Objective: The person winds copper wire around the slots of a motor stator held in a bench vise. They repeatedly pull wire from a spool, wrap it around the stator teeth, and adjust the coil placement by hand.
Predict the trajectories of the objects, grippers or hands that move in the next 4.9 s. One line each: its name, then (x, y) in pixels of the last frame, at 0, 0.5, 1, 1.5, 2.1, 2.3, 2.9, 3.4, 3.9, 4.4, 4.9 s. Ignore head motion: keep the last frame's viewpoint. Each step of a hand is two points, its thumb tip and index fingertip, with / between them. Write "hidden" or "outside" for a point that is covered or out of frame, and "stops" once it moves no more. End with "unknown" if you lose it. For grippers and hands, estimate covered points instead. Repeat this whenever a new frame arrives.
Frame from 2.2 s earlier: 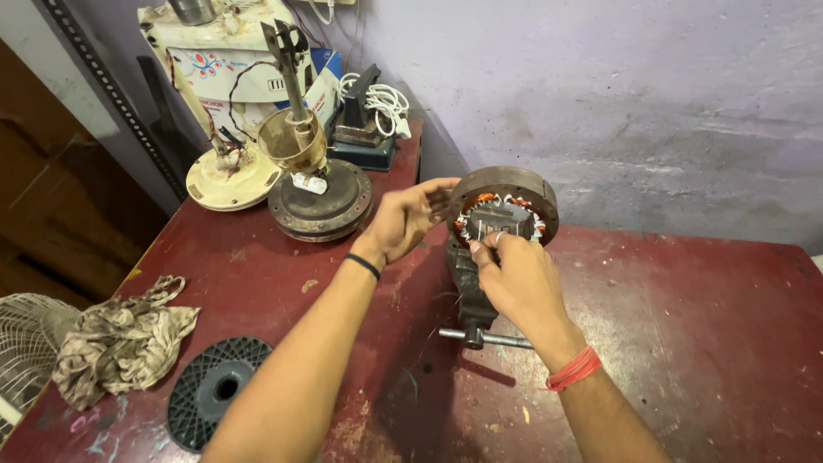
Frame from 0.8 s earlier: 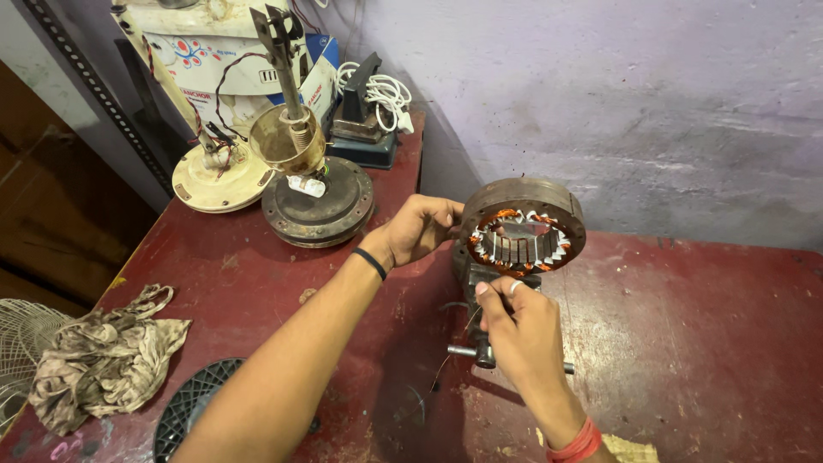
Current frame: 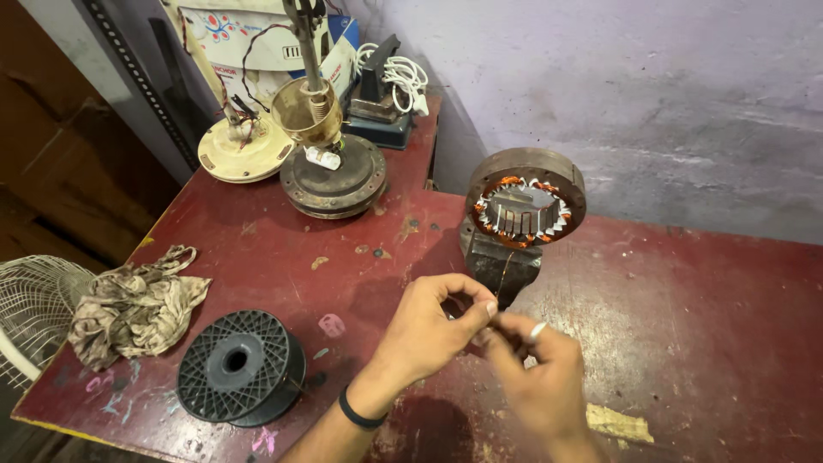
thin copper wire strand: (500, 286) (496, 318) (494, 306) (499, 307) (487, 303) (487, 304) (500, 305) (503, 311) (500, 309) (485, 310) (489, 314)
left hand: (492, 305)/(490, 309) (487, 316)/(483, 322) (480, 316)/(475, 318) (481, 288)/(493, 304) (487, 273)/(498, 284) (484, 274)/(496, 284) (499, 287)/(513, 291) (502, 294)/(513, 296) (498, 294)/(510, 297) (481, 280)/(496, 292) (485, 283)/(501, 294)
right hand: (491, 331)/(485, 317) (508, 291)/(502, 295) (531, 308)/(534, 285) (502, 318)/(503, 307) (508, 332)/(506, 331) (508, 333)/(513, 316) (509, 315)/(501, 321) (508, 321)/(507, 331) (502, 322)/(500, 332) (515, 326)/(515, 319) (498, 339)/(497, 330)

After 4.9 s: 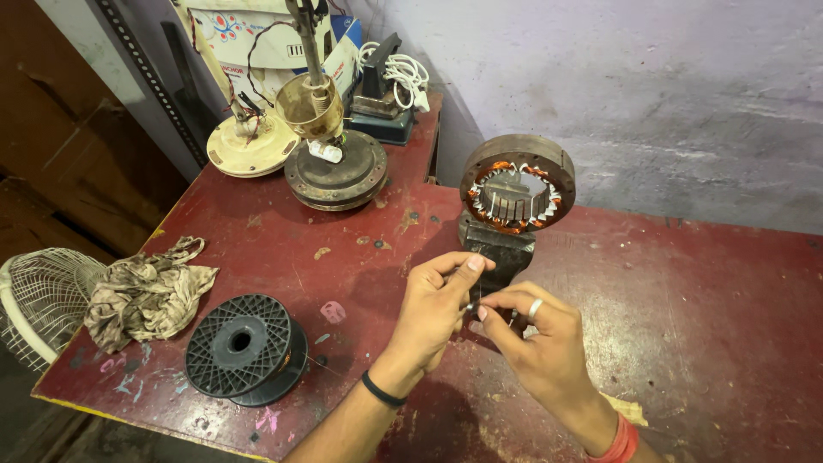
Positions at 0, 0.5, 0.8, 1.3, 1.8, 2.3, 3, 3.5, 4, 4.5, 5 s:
thin copper wire strand: (480, 291) (484, 289) (481, 286) (487, 289) (495, 281) (508, 278) (517, 249) (491, 216) stops
left hand: (476, 260)/(492, 271) (480, 264)/(496, 276) (479, 262)/(498, 271) (488, 267)/(504, 274) (500, 264)/(519, 270) (489, 249)/(497, 266) (461, 206)/(482, 164) (452, 193)/(494, 164) (453, 209)/(494, 176) (459, 217)/(489, 176) (460, 209)/(500, 176)
right hand: (489, 315)/(488, 307) (490, 319)/(492, 302) (489, 305)/(478, 296) (486, 300)/(478, 303) (490, 289)/(492, 302) (495, 297)/(494, 302) (516, 270)/(520, 268) (491, 220)/(493, 218) (492, 214)/(493, 214) stops

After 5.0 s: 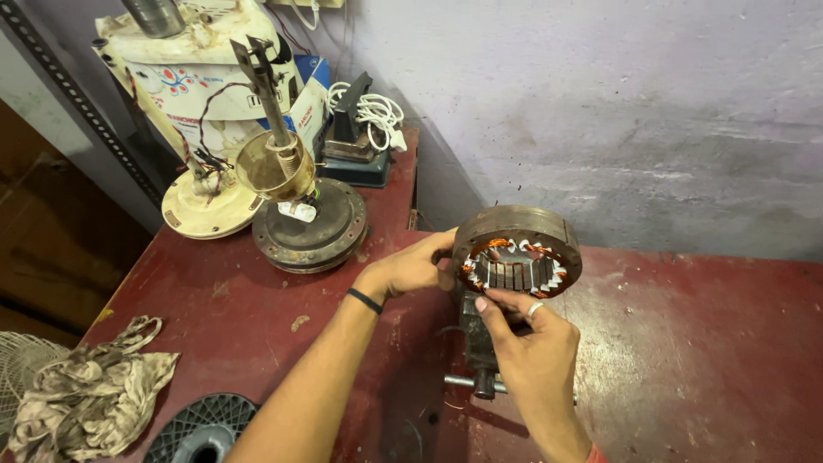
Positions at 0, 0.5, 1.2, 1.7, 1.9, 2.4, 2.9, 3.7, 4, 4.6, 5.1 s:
thin copper wire strand: (485, 292) (482, 293) (491, 290) (493, 283) (496, 281) (495, 289) (490, 292) (497, 290) (488, 294) (482, 306) (493, 318)
left hand: (449, 285)/(489, 244) (472, 296)/(452, 300) (505, 300)/(495, 328) (507, 290)/(500, 320) (506, 288)/(501, 313) (504, 293)/(498, 315) (508, 295)/(500, 316) (507, 295)/(501, 316) (502, 301)/(494, 322) (490, 311)/(483, 335) (487, 299)/(454, 220)
right hand: (485, 304)/(492, 292) (507, 312)/(509, 282) (528, 225)/(522, 234) (506, 248)/(500, 251) (506, 246)/(505, 252) (506, 242)/(496, 238) (503, 233)/(491, 230) (508, 246)/(496, 248) (507, 229)/(491, 225) (501, 248)/(489, 246) (691, 261)/(695, 284)

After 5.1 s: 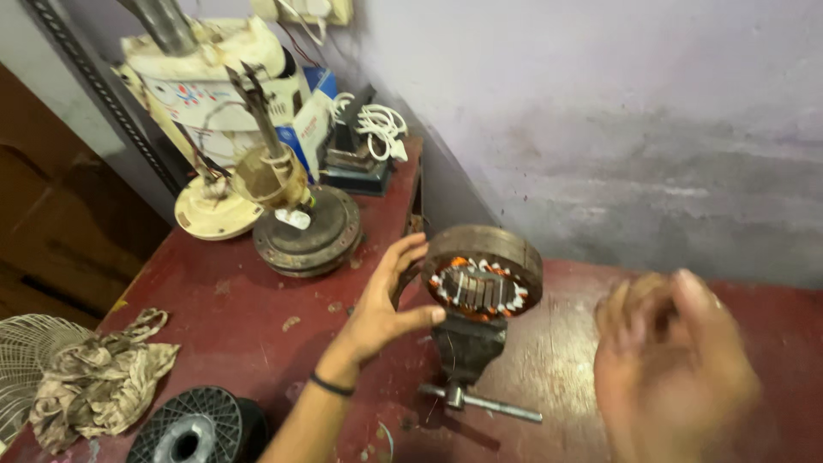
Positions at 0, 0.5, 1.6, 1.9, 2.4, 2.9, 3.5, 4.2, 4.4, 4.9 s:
thin copper wire strand: (450, 334) (453, 318) (439, 328) (450, 314) (449, 310) (483, 324) (456, 312) (443, 323) (439, 320) (480, 349)
left hand: (444, 316)/(422, 237) (457, 316)/(453, 253) (447, 314)/(455, 264) (445, 315)/(456, 262) (444, 315)/(456, 259) (446, 319)/(451, 257) (449, 314)/(456, 254) (443, 318)/(454, 270) stops
right hand: (637, 292)/(639, 316) (506, 434)/(517, 444) (438, 342)/(446, 335) (455, 338)/(452, 313) (460, 340)/(457, 314) (509, 337)/(523, 322) (461, 312)/(485, 268) (435, 345)/(456, 335) (430, 331)/(445, 328) (501, 367)/(506, 369)

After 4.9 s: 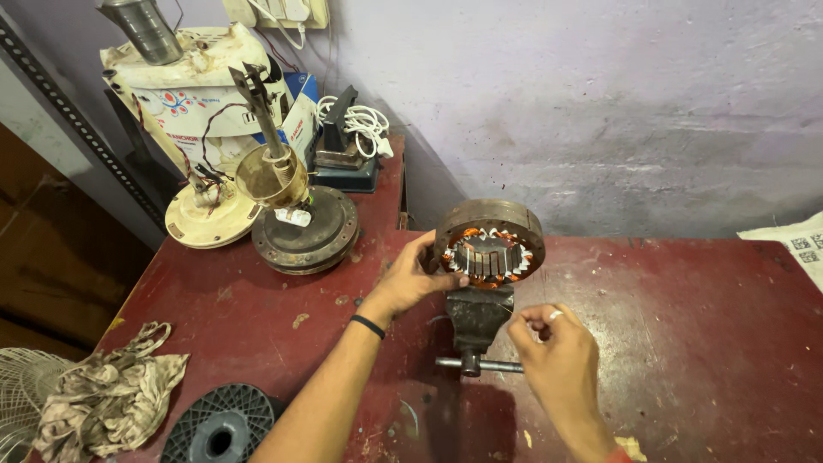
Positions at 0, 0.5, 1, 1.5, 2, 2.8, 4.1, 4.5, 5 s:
thin copper wire strand: (498, 306) (507, 291) (501, 314) (462, 292) (455, 270) (452, 266) (477, 275) (475, 277) (465, 267)
left hand: (464, 287)/(464, 239) (469, 284)/(464, 236) (499, 337)/(491, 327) (454, 296)/(463, 307) (451, 270)/(464, 290) (450, 267)/(466, 279) (479, 289)/(474, 273) (475, 280)/(475, 277) (465, 269)/(458, 297)
right hand: (518, 319)/(522, 321) (526, 281)/(524, 283) (503, 292)/(512, 284) (530, 286)/(540, 271) (530, 270)/(508, 221) (495, 237)/(491, 236) (485, 244)/(474, 234) (481, 245)/(474, 244) (478, 241)/(472, 243)

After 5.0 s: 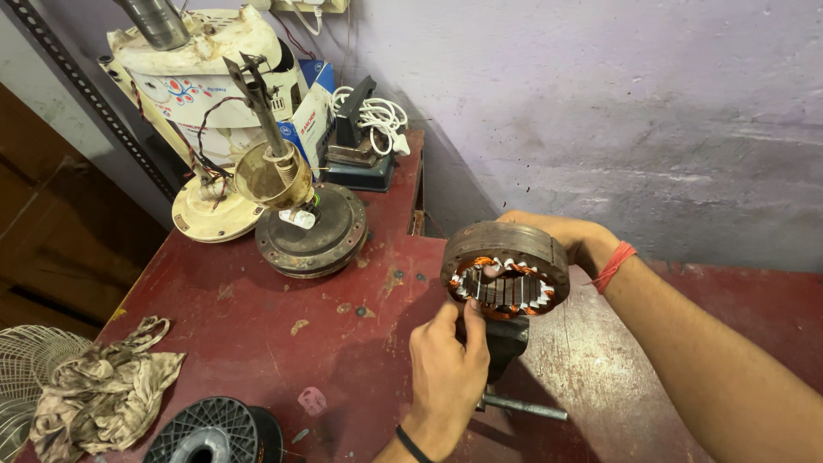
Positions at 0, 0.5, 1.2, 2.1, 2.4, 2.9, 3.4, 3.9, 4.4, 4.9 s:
thin copper wire strand: (476, 297) (475, 298) (481, 296) (472, 304) (477, 313) (473, 307) (478, 310) (495, 315) (481, 309) (479, 298)
left hand: (474, 303)/(465, 334) (472, 304)/(468, 329) (480, 304)/(465, 334) (473, 313)/(459, 338) (484, 320)/(461, 344) (472, 303)/(461, 236) (474, 309)/(473, 248) (468, 311)/(472, 246) (468, 308)/(465, 240) (469, 306)/(472, 236)
right hand: (493, 266)/(487, 266) (497, 244)/(491, 253) (497, 253)/(494, 261) (504, 238)/(493, 241) (505, 235)/(491, 236) (597, 315)/(598, 318) (477, 325)/(484, 309) (524, 325)/(531, 317) (497, 315)/(576, 237) (488, 299)/(522, 245)

